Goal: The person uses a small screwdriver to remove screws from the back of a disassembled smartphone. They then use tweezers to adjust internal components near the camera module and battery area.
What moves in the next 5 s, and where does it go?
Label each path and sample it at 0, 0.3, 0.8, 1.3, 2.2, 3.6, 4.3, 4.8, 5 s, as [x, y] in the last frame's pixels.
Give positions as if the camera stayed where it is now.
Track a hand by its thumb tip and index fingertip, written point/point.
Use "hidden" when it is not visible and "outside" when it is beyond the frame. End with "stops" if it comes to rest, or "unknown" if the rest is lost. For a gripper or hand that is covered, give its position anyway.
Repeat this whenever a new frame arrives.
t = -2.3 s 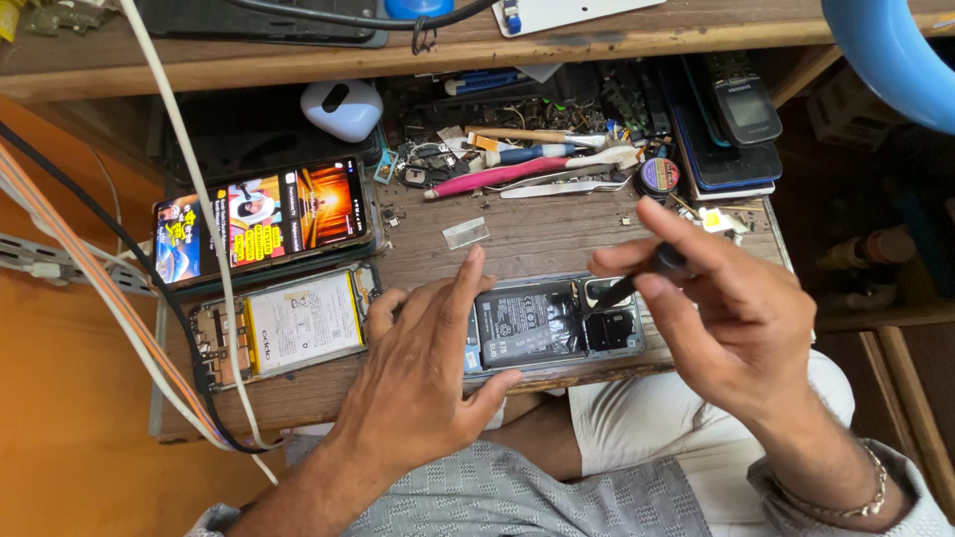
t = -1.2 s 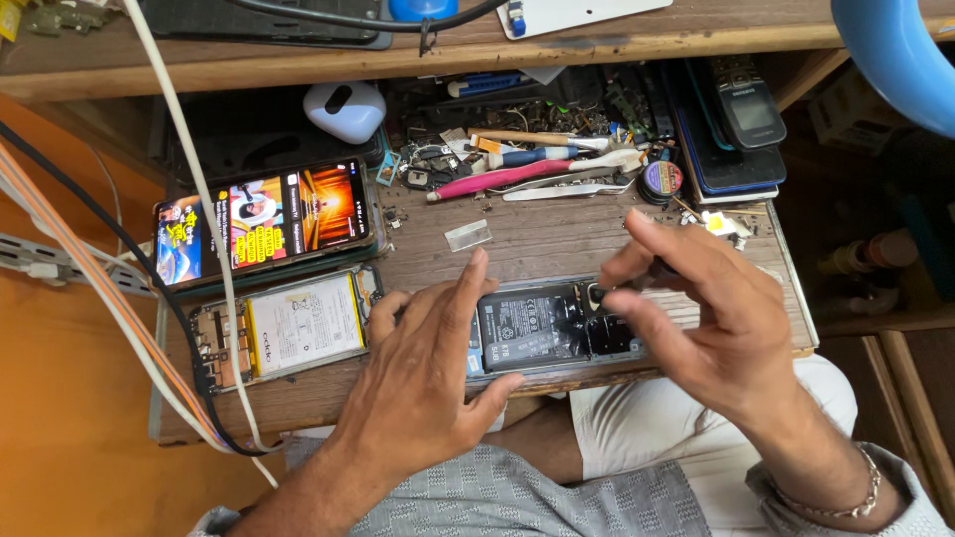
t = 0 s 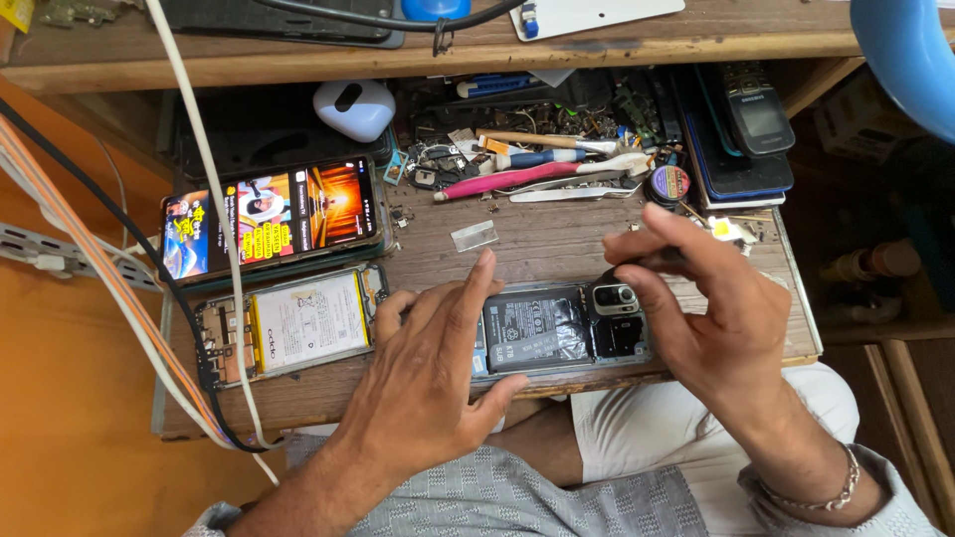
small black screwdriver: [639, 267] [625, 264] [621, 266] [627, 264] [632, 253] [637, 248] [631, 253] [633, 250] [703, 256]
right hand: [622, 268]/[656, 201] [626, 258]/[635, 206] [620, 261]/[623, 211] [630, 256]/[632, 193] [626, 271]/[644, 190] [649, 248]/[672, 167] [642, 260]/[645, 187] [633, 249]/[656, 171] [693, 263]/[765, 183]

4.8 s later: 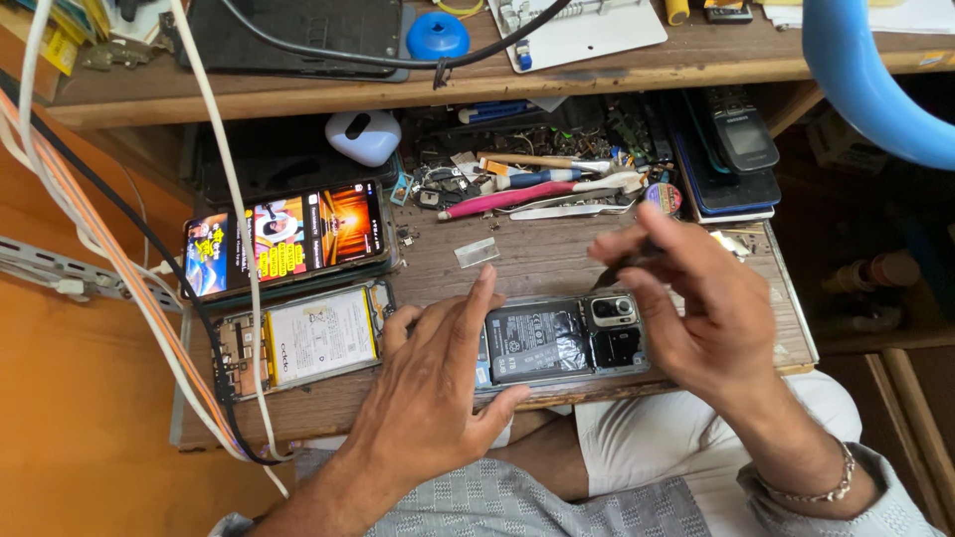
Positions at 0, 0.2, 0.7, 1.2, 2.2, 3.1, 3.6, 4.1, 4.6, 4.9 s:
small black screwdriver: [624, 265] [689, 270] [716, 321] [701, 326] [698, 337] [688, 343] [700, 339] [690, 344] [703, 332] [704, 329]
right hand: [625, 265]/[643, 193] [681, 278]/[742, 202] [710, 324]/[769, 259] [691, 327]/[736, 260] [707, 343]/[715, 285] [669, 356]/[694, 290] [712, 345]/[729, 282] [666, 355]/[699, 291] [717, 336]/[743, 271] [715, 335]/[750, 267]

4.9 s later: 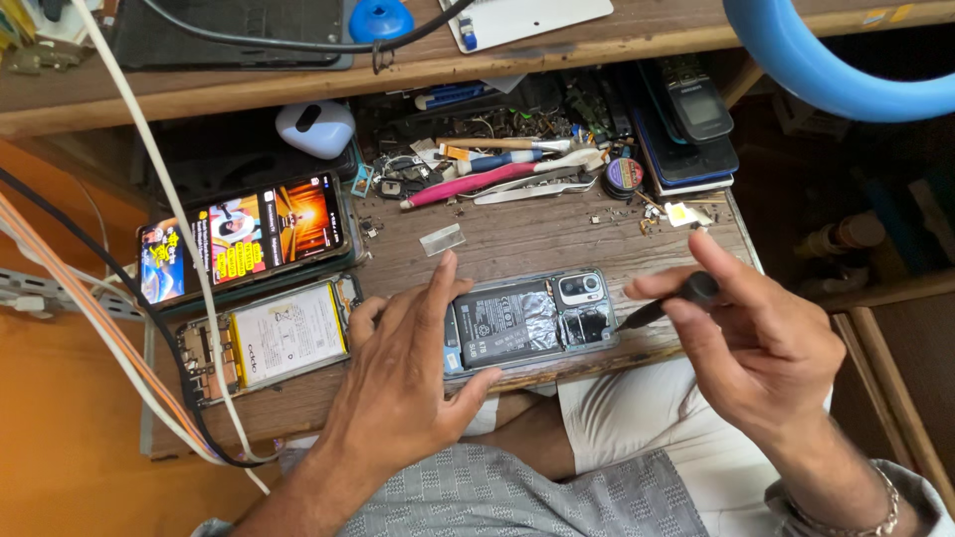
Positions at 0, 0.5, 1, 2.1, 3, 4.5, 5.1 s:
small black screwdriver: [666, 304] [649, 318] [645, 320] [636, 344] [628, 320] stops
right hand: [677, 309]/[704, 239] [651, 327]/[686, 254] [637, 330]/[668, 258] [615, 349]/[612, 303] [632, 320]/[627, 259] [633, 351]/[635, 279] [628, 329]/[649, 259]

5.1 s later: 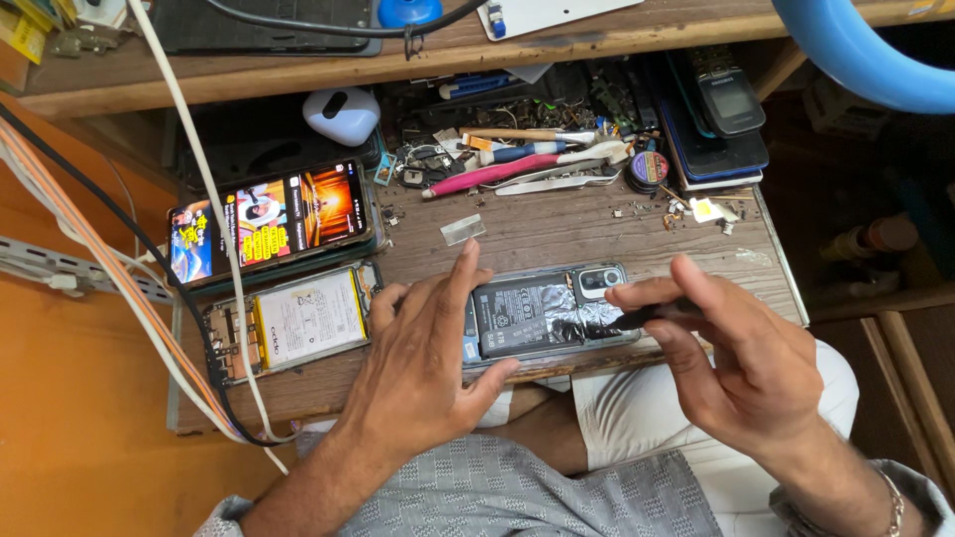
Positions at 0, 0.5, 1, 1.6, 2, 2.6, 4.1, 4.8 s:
small black screwdriver: [651, 315] [644, 315] [641, 320] [632, 335] [622, 329] [630, 316] [637, 306] [645, 299]
right hand: [652, 326]/[679, 255] [642, 326]/[665, 253] [623, 331]/[646, 263] [607, 339]/[609, 306] [610, 350]/[600, 291] [643, 327]/[630, 263] [626, 320]/[635, 243] [641, 310]/[658, 232]

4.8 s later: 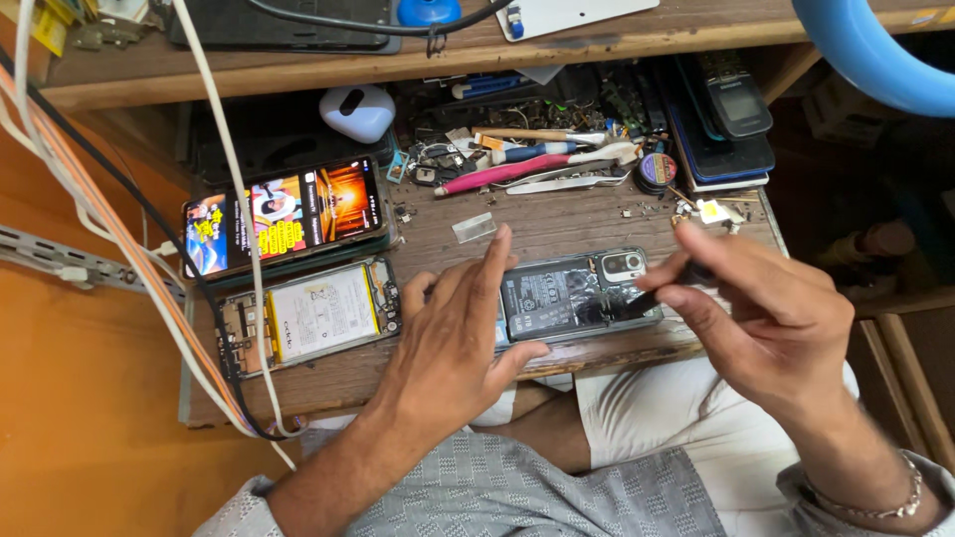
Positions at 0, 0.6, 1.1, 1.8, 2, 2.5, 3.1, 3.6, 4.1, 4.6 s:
small black screwdriver: [662, 291] [672, 288] [546, 298] [519, 326] [513, 327] [500, 329] [503, 325] [516, 314] stops
left hand: [541, 358]/[494, 231] [515, 364]/[453, 228] [502, 362]/[445, 229] [496, 360]/[441, 230] [494, 361]/[441, 231] [500, 361]/[441, 231] stops
right hand: [657, 302]/[677, 225] [660, 288]/[693, 214] [543, 303]/[574, 227] [510, 327]/[528, 268] [491, 330]/[509, 286] [503, 325]/[483, 281] [486, 329]/[472, 273] [525, 316]/[510, 254] [503, 327]/[504, 273] [533, 324]/[526, 262]

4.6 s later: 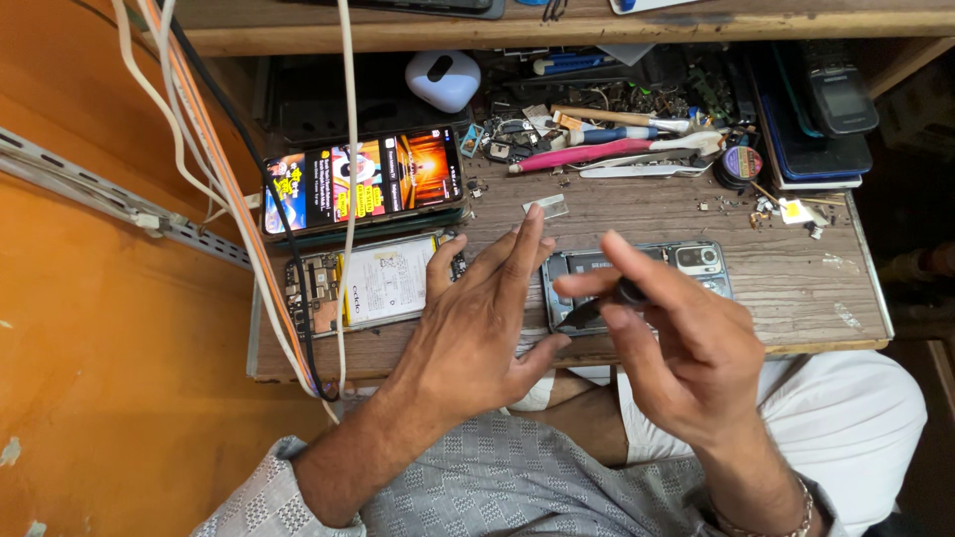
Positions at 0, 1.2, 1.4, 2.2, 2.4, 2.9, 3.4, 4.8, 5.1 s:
small black screwdriver: [600, 306] [633, 275] [627, 275] [612, 284] [622, 276] [617, 282] [621, 276] stops
right hand: [611, 312]/[617, 246] [630, 283]/[680, 204] [623, 280]/[670, 204] [581, 286]/[597, 250] [601, 278]/[607, 233] [600, 278]/[594, 246] [598, 283]/[600, 233] [598, 277]/[621, 201] [603, 289]/[620, 210]

